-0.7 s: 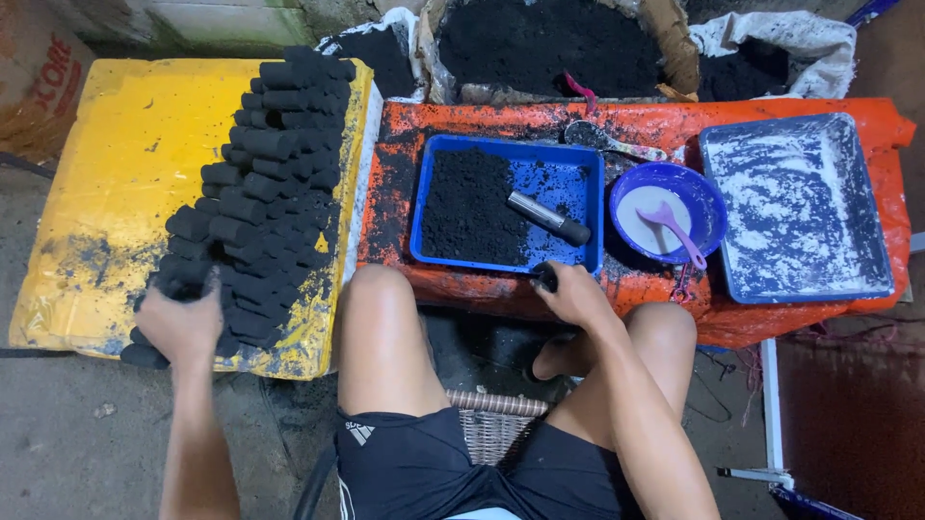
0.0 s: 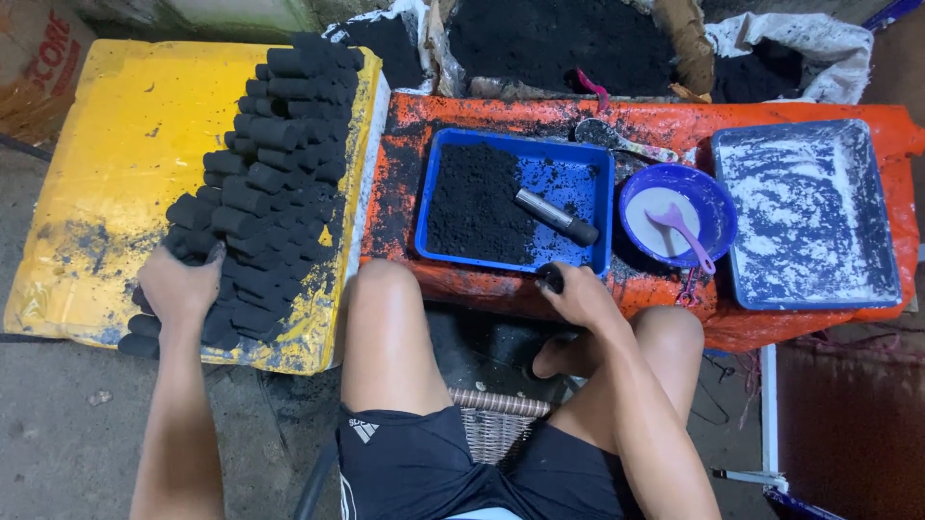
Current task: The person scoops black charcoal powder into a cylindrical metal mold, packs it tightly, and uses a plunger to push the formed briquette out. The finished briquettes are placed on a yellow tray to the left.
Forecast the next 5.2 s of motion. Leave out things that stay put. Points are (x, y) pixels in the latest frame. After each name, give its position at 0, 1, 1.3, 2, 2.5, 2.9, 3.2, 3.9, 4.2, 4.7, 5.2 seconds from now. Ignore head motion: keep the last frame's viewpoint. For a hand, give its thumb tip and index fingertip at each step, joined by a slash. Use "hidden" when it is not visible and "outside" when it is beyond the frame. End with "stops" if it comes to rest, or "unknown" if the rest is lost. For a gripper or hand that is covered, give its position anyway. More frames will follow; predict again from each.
black cylindrical charcoal briquette: (191, 251) (210, 247) (210, 246) (197, 230) hidden hidden hidden hidden hidden hidden hidden
cylindrical metal mold with black plunger: (556, 217) (556, 217) (556, 217) (558, 214) (567, 186) (570, 174) (571, 174) (580, 186) stops
pile of black charcoal powder: (477, 204) (477, 204) (477, 204) (477, 204) (498, 179) (483, 184) (485, 192) (492, 188) (485, 192) (487, 190) (490, 183)
left hand: (223, 244)/(196, 255) (226, 260)/(217, 261) (230, 257)/(216, 253) (205, 192)/(193, 185) (511, 209)/(486, 165) (511, 191)/(498, 158) (491, 198)/(497, 170) (490, 182)/(493, 159) (478, 171)/(482, 160) (484, 161)/(488, 144) (481, 160)/(483, 150)
right hand: (543, 284)/(546, 280) (544, 280)/(549, 280) (543, 280)/(546, 277) (555, 241)/(562, 237) (579, 213)/(584, 187) (571, 194)/(585, 181) (570, 192)/(583, 173) (501, 222)/(529, 169) (498, 237)/(497, 189) (516, 216)/(518, 211) (533, 164)/(532, 194)

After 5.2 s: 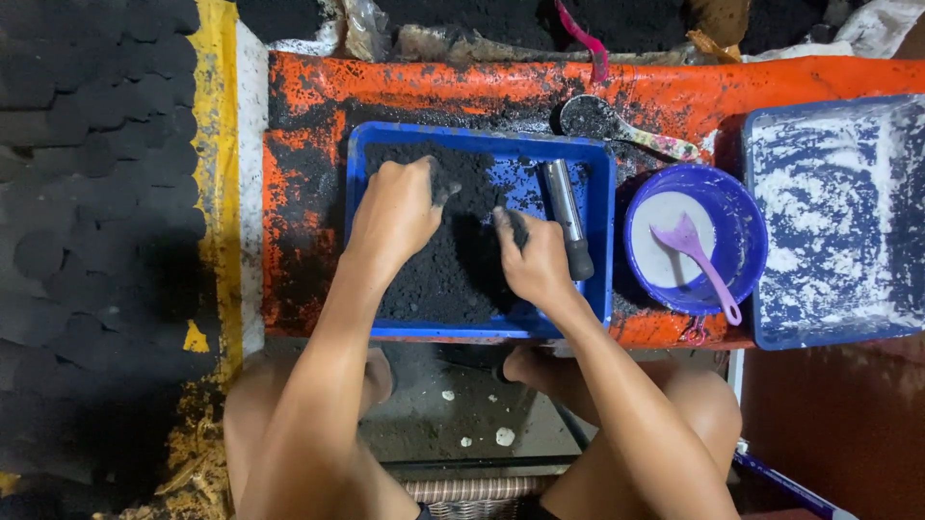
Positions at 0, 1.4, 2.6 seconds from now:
left hand: (424, 203)/(426, 182) (441, 234)/(442, 220) (408, 231)/(410, 183)
right hand: (505, 209)/(506, 255) (510, 226)/(488, 216) (505, 233)/(505, 246)

